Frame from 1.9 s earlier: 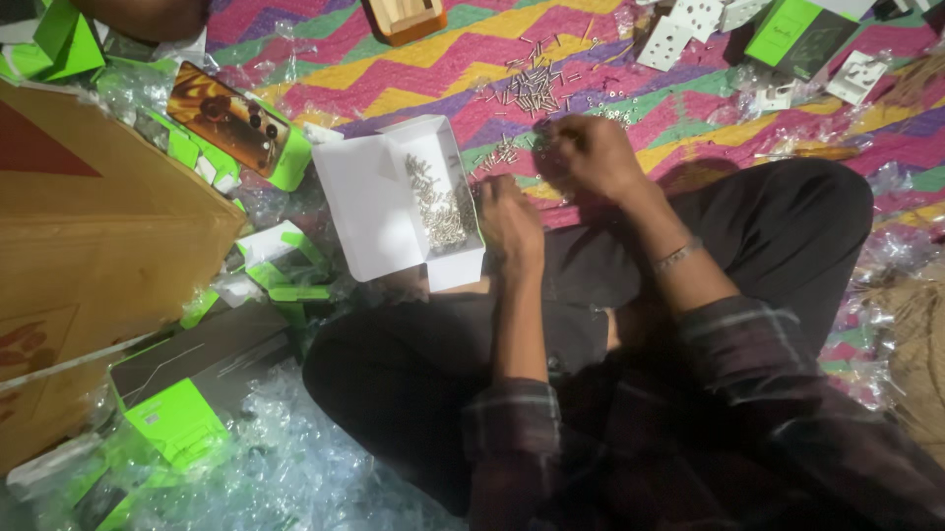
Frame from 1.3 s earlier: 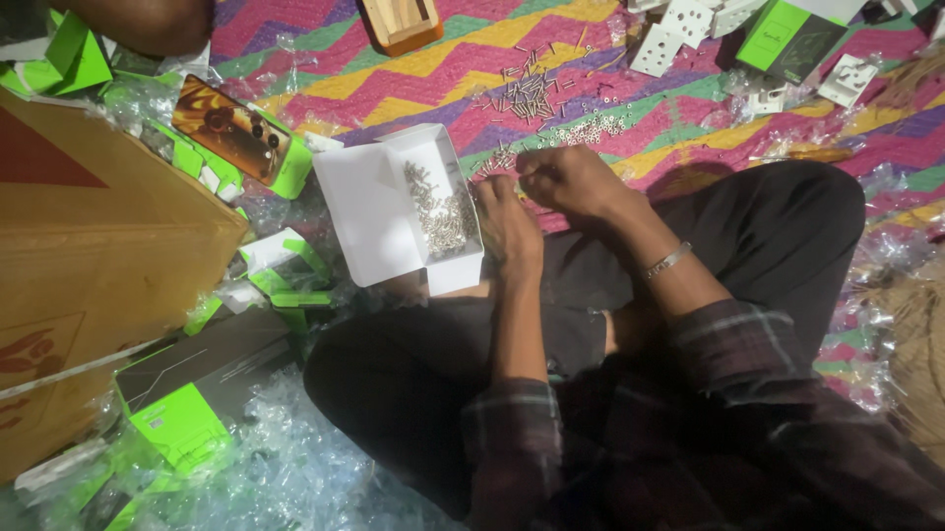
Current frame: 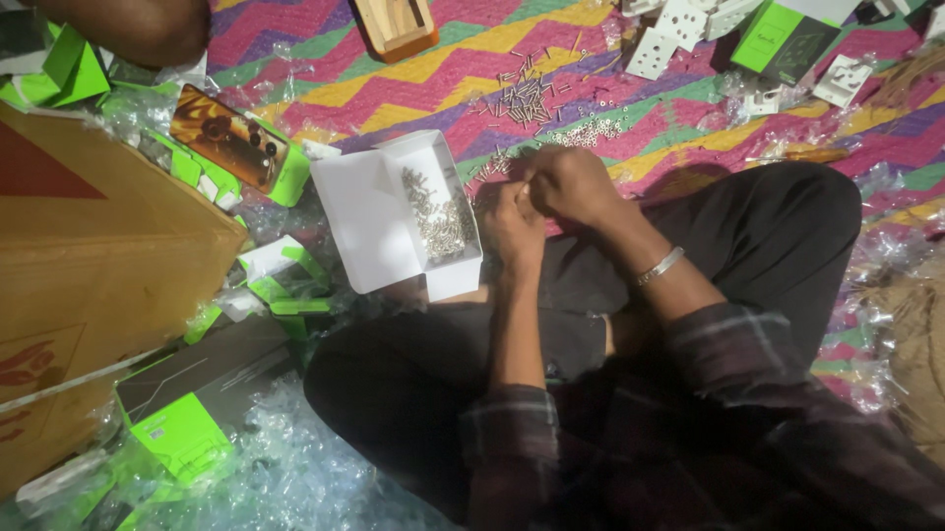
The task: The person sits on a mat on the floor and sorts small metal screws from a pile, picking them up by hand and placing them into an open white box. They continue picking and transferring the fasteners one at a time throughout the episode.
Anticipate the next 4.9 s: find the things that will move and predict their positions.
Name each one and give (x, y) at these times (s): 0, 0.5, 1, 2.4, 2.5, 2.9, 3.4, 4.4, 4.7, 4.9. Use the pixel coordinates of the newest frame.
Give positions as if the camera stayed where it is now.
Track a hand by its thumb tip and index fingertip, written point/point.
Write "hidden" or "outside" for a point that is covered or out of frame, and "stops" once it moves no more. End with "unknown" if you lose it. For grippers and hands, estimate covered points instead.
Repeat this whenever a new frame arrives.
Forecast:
left hand: (526, 187)/(525, 184) (528, 186)/(530, 182) (527, 185)/(524, 174) (516, 185)/(517, 183) (515, 185)/(516, 182) (518, 187)/(518, 181) (521, 187)/(521, 182) (521, 176)/(525, 188) (514, 195)/(500, 184) (514, 212)/(505, 191)
right hand: (544, 177)/(534, 174) (555, 157)/(547, 153) (542, 172)/(535, 162) (528, 188)/(524, 186) (529, 185)/(530, 181) (535, 188)/(524, 175) (534, 179)/(530, 181) (538, 204)/(541, 196) (532, 160)/(540, 147) (529, 168)/(536, 166)

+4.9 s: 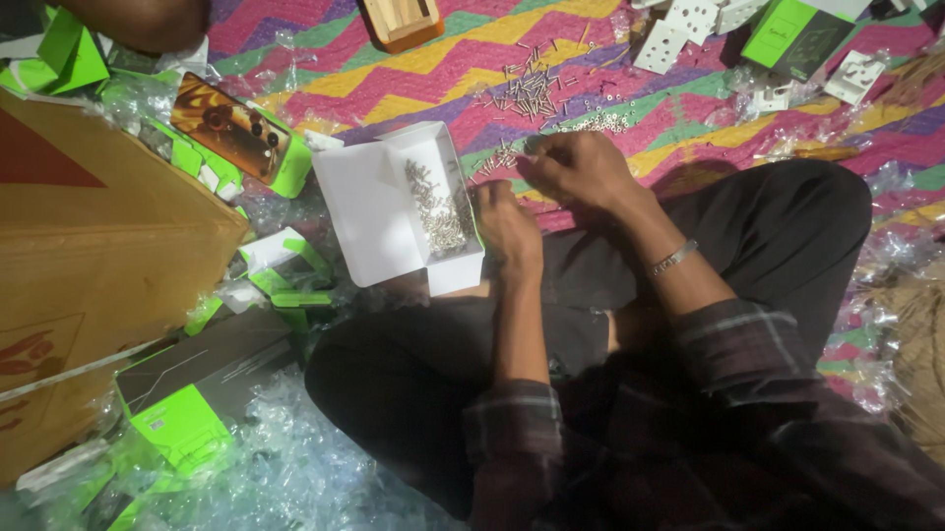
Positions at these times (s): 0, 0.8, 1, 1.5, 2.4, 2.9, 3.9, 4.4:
left hand: (517, 206)/(508, 185) (520, 183)/(515, 161) (530, 188)/(521, 162) (528, 175)/(525, 175) (526, 180)/(524, 177) (527, 177)/(525, 178) (516, 194)/(513, 185) (528, 178)/(524, 173)
right hand: (534, 162)/(540, 160) (532, 174)/(530, 175) (538, 178)/(535, 183) (533, 181)/(517, 167) (547, 183)/(537, 172) (534, 168)/(541, 181) (537, 158)/(544, 149) (529, 194)/(519, 167)

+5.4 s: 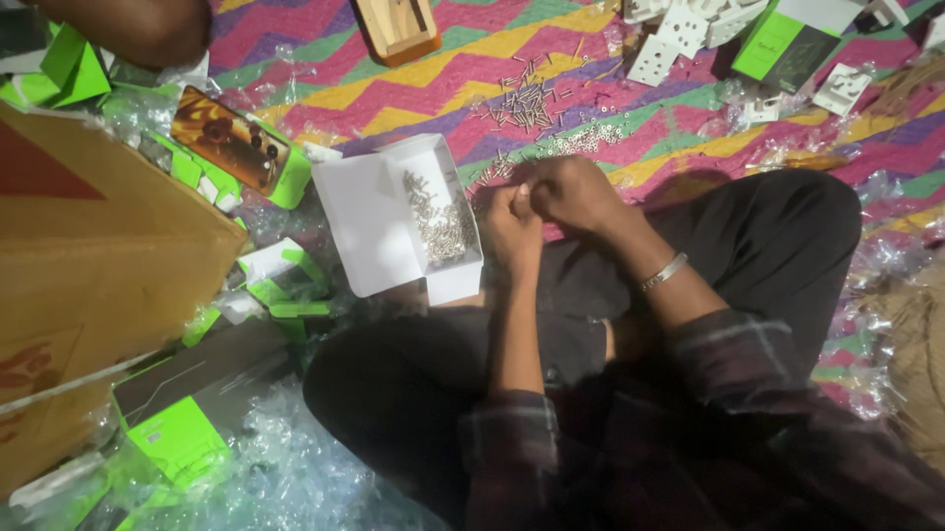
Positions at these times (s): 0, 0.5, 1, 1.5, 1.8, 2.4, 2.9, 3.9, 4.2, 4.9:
left hand: (523, 185)/(524, 192) (520, 182)/(523, 186) (519, 181)/(521, 186) (512, 201)/(503, 181) (513, 201)/(503, 187) (514, 201)/(515, 183) (525, 191)/(524, 181) (518, 188)/(527, 200) (517, 186)/(524, 193) (518, 207)/(518, 194)
right hand: (542, 182)/(529, 176) (529, 182)/(538, 191) (533, 195)/(522, 178) (524, 180)/(520, 162) (523, 193)/(510, 170) (519, 184)/(515, 174) (542, 173)/(538, 174) (535, 193)/(533, 192) (542, 189)/(530, 168) (533, 189)/(533, 183)

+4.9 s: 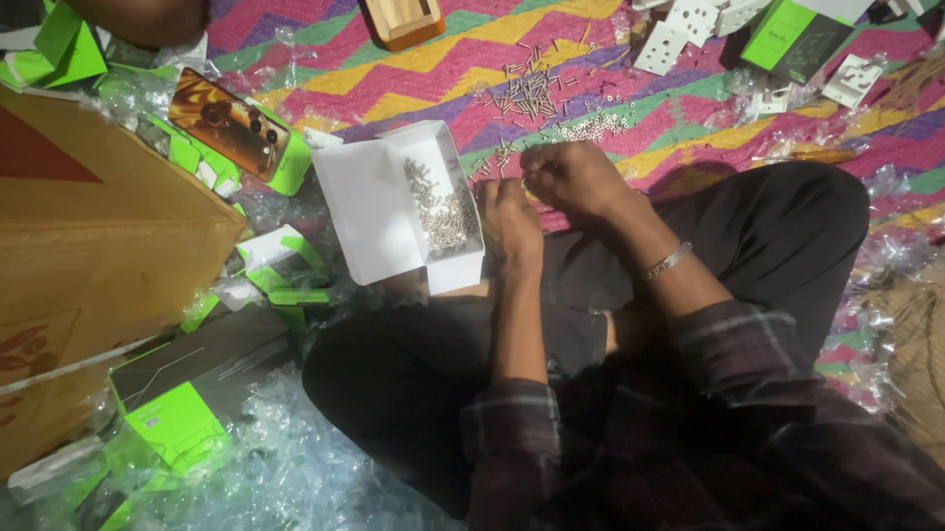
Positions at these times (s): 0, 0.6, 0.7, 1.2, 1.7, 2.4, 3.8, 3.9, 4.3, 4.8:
small metal screw: hidden (522, 173) (523, 171) (530, 173) (528, 173) (530, 176) (526, 177) (528, 174) (501, 167) (529, 175)
left hand: (520, 198)/(520, 184) (526, 177)/(521, 171) (527, 171)/(523, 169) (534, 175)/(537, 173) (530, 175)/(531, 175) (523, 180)/(536, 183) (516, 166)/(534, 190) (515, 169)/(526, 175) (501, 171)/(518, 192) (526, 176)/(525, 185)
right hand: (536, 179)/(536, 174) (525, 171)/(528, 185) (528, 176)/(522, 176) (544, 140)/(552, 161) (537, 153)/(542, 170) (534, 177)/(531, 172) (539, 186)/(535, 180) (541, 178)/(538, 170) (540, 177)/(538, 167) (536, 185)/(536, 184)

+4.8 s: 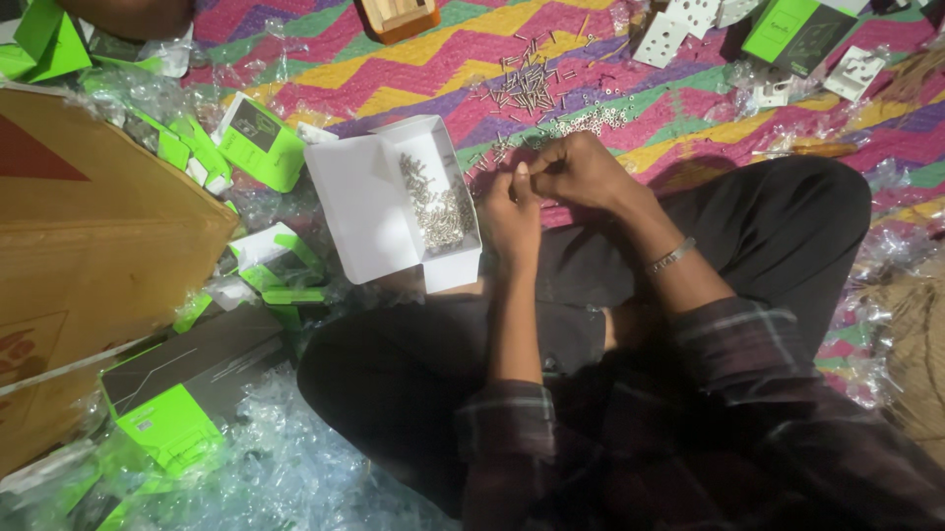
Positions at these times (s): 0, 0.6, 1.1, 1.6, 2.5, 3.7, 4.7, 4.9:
small metal screw: hidden hidden (515, 187) (523, 175) (522, 170) (521, 164) hidden hidden
left hand: (523, 171)/(522, 180) (517, 203)/(518, 191) (514, 192)/(511, 178) (521, 180)/(515, 176) (522, 172)/(519, 173) (518, 168)/(525, 166) (503, 186)/(497, 170) (507, 184)/(491, 170)
right hand: (533, 180)/(533, 179) (533, 205)/(529, 194) (526, 192)/(526, 181) (527, 173)/(526, 168) (544, 163)/(537, 164) (523, 166)/(532, 188) (529, 173)/(523, 165) (526, 177)/(516, 154)

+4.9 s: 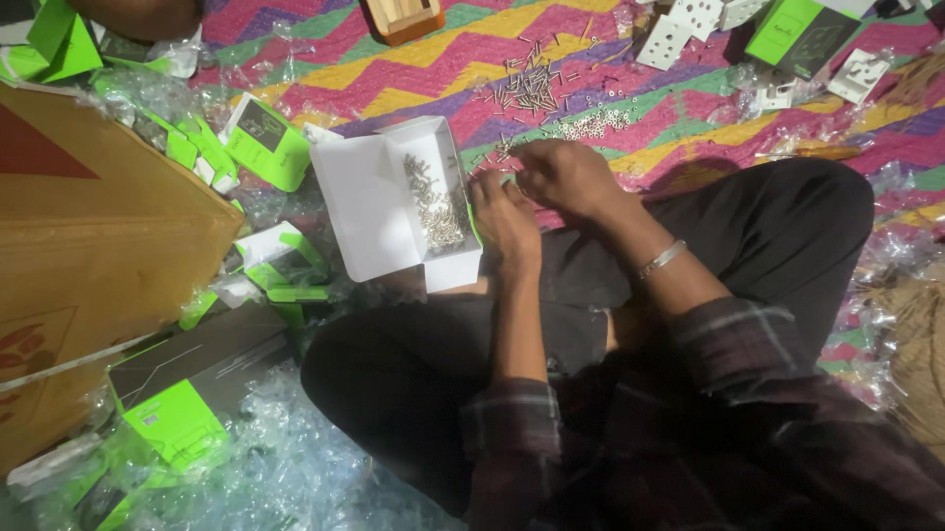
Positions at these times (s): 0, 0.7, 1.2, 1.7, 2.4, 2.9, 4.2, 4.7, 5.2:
left hand: (510, 185)/(495, 171) (513, 176)/(510, 166) (528, 170)/(523, 163) (516, 167)/(521, 162) (523, 173)/(521, 166) (517, 175)/(512, 165) (516, 165)/(523, 183) (517, 174)/(513, 159) (520, 180)/(515, 160)
right hand: (529, 178)/(519, 155) (534, 155)/(543, 160) (533, 174)/(537, 172) (533, 178)/(516, 167) (549, 156)/(538, 153) (533, 163)/(530, 171) (541, 165)/(544, 149) (542, 147)/(536, 106) (537, 176)/(528, 155)

